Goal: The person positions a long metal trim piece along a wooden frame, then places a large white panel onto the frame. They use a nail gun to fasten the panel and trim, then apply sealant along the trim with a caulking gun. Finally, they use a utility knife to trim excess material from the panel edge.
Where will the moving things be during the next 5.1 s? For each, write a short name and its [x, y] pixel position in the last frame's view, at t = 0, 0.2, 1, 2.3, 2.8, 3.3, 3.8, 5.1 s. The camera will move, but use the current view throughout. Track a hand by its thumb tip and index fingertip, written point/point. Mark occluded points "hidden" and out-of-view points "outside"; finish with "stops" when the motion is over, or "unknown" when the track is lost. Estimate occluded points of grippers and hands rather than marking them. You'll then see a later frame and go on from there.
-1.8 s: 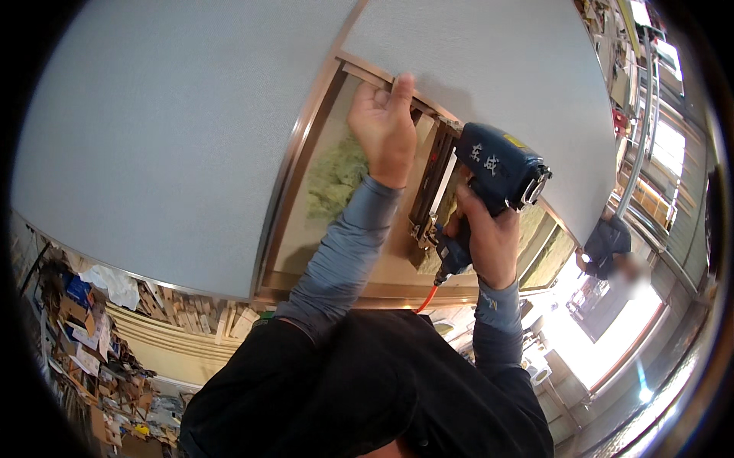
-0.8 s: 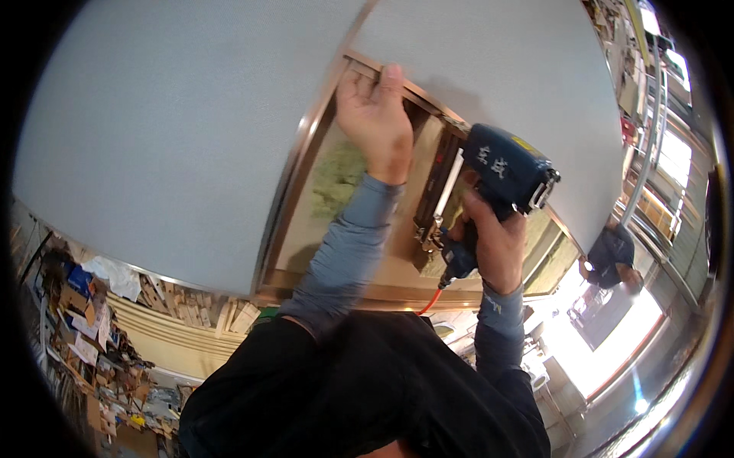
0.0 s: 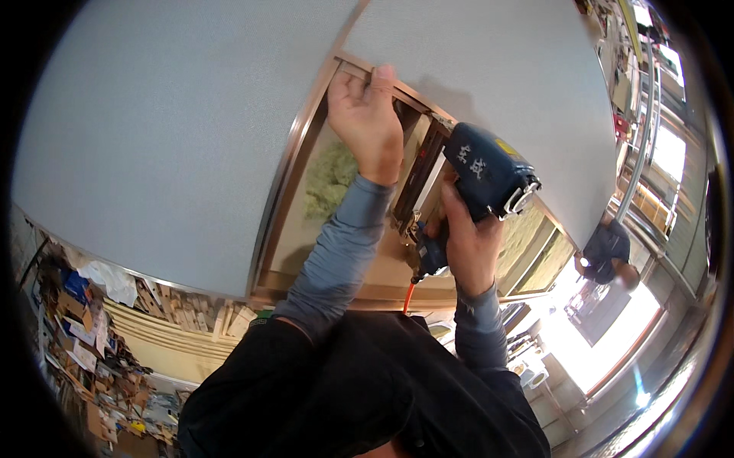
blue pneumatic nail gun: [464, 192] [455, 186] [530, 323] [558, 237] [559, 237] [560, 235] [560, 303] [577, 256]
orange air hose: [408, 298] [411, 308] [467, 364] [526, 299] [528, 299] [523, 297] [521, 336] [551, 295]
left hand: [380, 69]/[366, 61] [372, 63]/[354, 56] [545, 199]/[536, 196] [545, 191]/[537, 189] [548, 193]/[540, 193] [543, 183]/[533, 184] [544, 191]/[539, 188] [570, 223]/[566, 223]
right hand: [446, 190]/[450, 180] [441, 185]/[439, 189] [530, 322]/[526, 322] [556, 236]/[553, 238] [556, 236]/[554, 238] [558, 234]/[553, 236] [561, 302]/[559, 303] [578, 252]/[574, 257]

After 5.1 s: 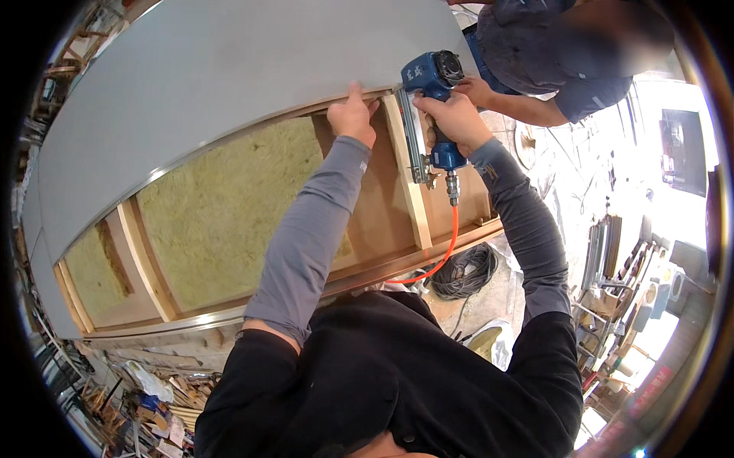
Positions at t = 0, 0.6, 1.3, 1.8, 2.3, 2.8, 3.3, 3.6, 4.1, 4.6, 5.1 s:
blue pneumatic nail gun: [434, 109] [433, 111] [429, 111] [432, 118] [359, 284] [233, 381] [257, 358] [267, 348] [272, 295] [246, 299] hidden
orange air hose: [440, 263] [440, 263] [439, 265] [436, 267] [396, 359] [189, 400] [204, 381] [205, 361] [209, 314] [265, 300] hidden
left hand: [354, 84]/[358, 92] [356, 85]/[361, 93] [358, 81]/[365, 90] [342, 91]/[348, 100] [371, 335]/[374, 302] [265, 401]/[259, 382] [225, 387]/[229, 382] [223, 399]/[224, 393] [187, 404]/[189, 398] [94, 351]/[95, 344] [55, 241]/[60, 237]
right hand: [417, 101]/[427, 121] [416, 104]/[426, 117] [413, 102]/[421, 122] [418, 111]/[422, 119] [355, 322]/[355, 292] [257, 419]/[250, 399] [251, 377]/[258, 369] [263, 354]/[271, 345] [305, 303]/[315, 305] [276, 315]/[285, 316] [247, 356]/[253, 358]

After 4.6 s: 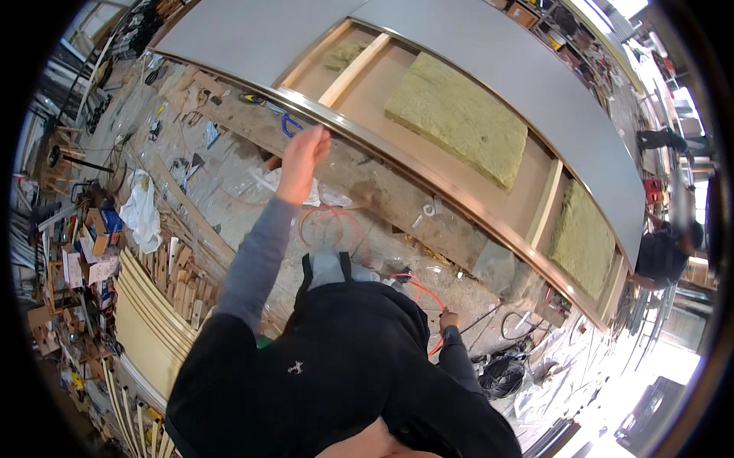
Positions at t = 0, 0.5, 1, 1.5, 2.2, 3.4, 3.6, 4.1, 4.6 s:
blue pneumatic nail gun: [401, 276] hidden hidden hidden hidden hidden hidden [395, 250] [395, 250]
orange air hose: [427, 291] hidden hidden hidden hidden hidden hidden [340, 232] [340, 232]
left hand: [316, 131]/[322, 131] [366, 24]/[370, 32] [367, 26]/[374, 36] [368, 27]/[372, 35] [372, 27]/[372, 39] [342, 33]/[359, 36] [342, 29]/[360, 31] [241, 133]/[248, 134] [212, 167]/[217, 168]
right hand: [441, 309]/[440, 314] [407, 322]/[405, 327] [412, 277]/[408, 283] [420, 270]/[419, 276] [410, 268]/[409, 273] [361, 34]/[363, 29] [370, 35]/[372, 25] [315, 136]/[319, 125] [316, 234]/[325, 234]

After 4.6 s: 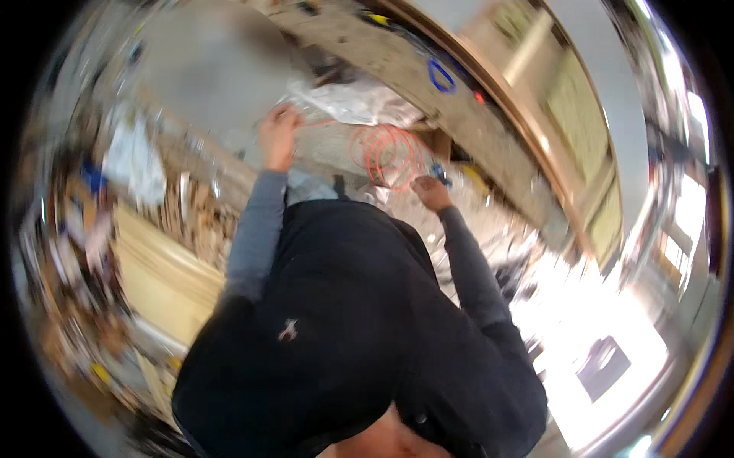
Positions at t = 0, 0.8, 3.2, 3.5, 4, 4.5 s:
orange caulking gun with blue sealant tube: hidden hidden [173, 25] [173, 25] [173, 25] [133, 40]
left hand: [289, 110]/[291, 109] [249, 96]/[251, 103] [161, 134]/[167, 135] outside outside [143, 14]/[149, 16]
right hand: [413, 184]/[418, 183] [377, 267]/[371, 267] [254, 101]/[261, 103] [225, 66]/[238, 61] [174, 148]/[188, 158] [178, 129]/[195, 131]

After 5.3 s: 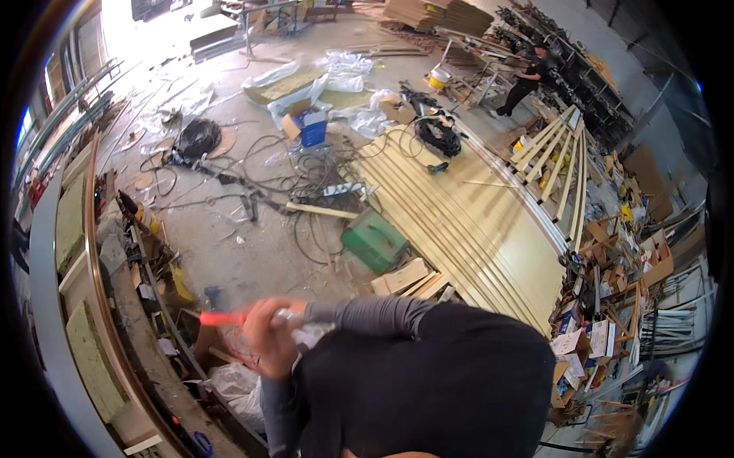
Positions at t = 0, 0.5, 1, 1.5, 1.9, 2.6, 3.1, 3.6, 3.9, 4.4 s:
orange caulking gun with blue sealant tube: [247, 319] [212, 220] [161, 182] [168, 155] [109, 253] [82, 377] [80, 368] [97, 345] [121, 337] [68, 209]
left hand: [285, 312]/[283, 304] [250, 170]/[238, 155] [203, 89]/[200, 80] [114, 207]/[128, 202] [78, 310]/[79, 313] [106, 435]/[104, 429] [109, 432]/[106, 425] [123, 424]/[119, 418] [128, 415]/[121, 403] [52, 262]/[55, 254]
right hand: [272, 328]/[260, 319] [225, 245]/[222, 233] [165, 169]/[166, 162] [161, 113]/[147, 120] [116, 174]/[115, 202] [59, 352]/[67, 360] [53, 342]/[62, 349] [58, 312]/[70, 318] [73, 287]/[81, 294] [62, 172]/[64, 184]

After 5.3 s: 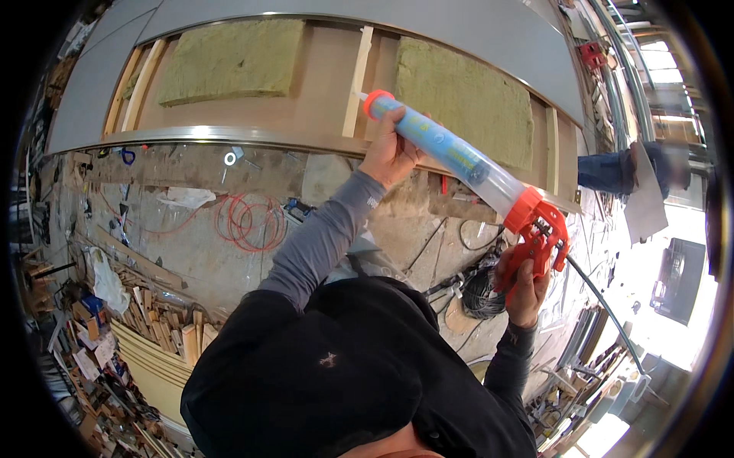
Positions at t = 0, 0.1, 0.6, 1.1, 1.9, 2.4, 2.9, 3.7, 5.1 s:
orange caulking gun with blue sealant tube: [476, 172] [475, 197] [567, 205] [603, 182] [605, 252] [600, 276] [608, 281] [575, 267] [123, 152]
left hand: [399, 107]/[416, 112] [398, 129]/[415, 133] [516, 140]/[525, 150] [580, 137]/[577, 145] [584, 206]/[586, 217] [582, 227]/[579, 237] [597, 238]/[593, 248] [548, 217]/[549, 229] [126, 132]/[140, 129]
right hand: [529, 260]/[516, 248] [526, 288]/[514, 273] [596, 277]/[586, 254] [620, 231]/[613, 223] [625, 307]/[615, 299] [615, 330]/[610, 317] [621, 329]/[610, 323] [613, 331]/[594, 327] [102, 202]/[120, 218]

